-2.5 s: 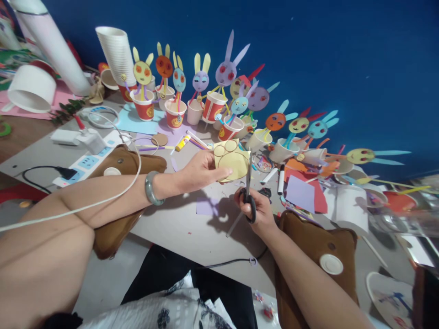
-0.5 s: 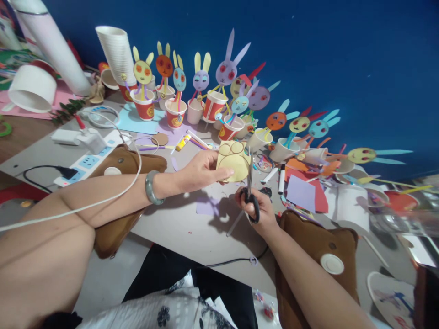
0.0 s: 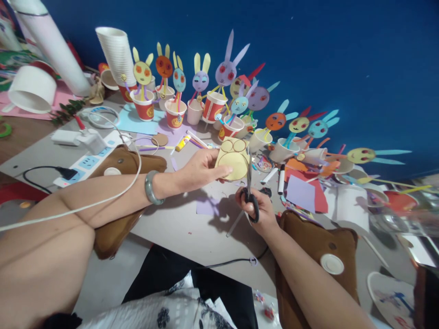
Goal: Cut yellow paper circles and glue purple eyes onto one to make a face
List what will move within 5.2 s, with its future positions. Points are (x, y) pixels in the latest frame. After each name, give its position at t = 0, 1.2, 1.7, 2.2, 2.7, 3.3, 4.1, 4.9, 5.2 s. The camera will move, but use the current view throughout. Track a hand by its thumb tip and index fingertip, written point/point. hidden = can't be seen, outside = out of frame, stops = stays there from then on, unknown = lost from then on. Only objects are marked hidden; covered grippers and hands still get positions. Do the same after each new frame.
left hand: (239, 172)/(231, 170) (241, 176)/(232, 176) (236, 173)/(229, 175) (236, 170)/(234, 168) (239, 173)/(230, 175) (237, 176)/(227, 177) stops

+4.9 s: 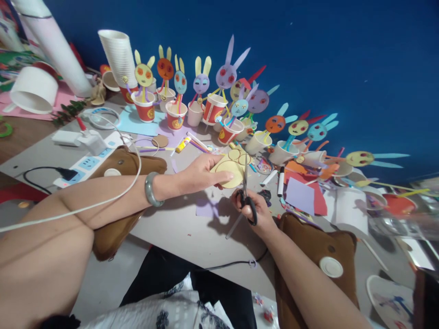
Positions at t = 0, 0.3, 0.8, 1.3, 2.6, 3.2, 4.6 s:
right hand: (242, 209)/(239, 208) (243, 210)/(241, 208) (245, 210)/(244, 207) (244, 207)/(243, 206) (245, 207)/(249, 207) stops

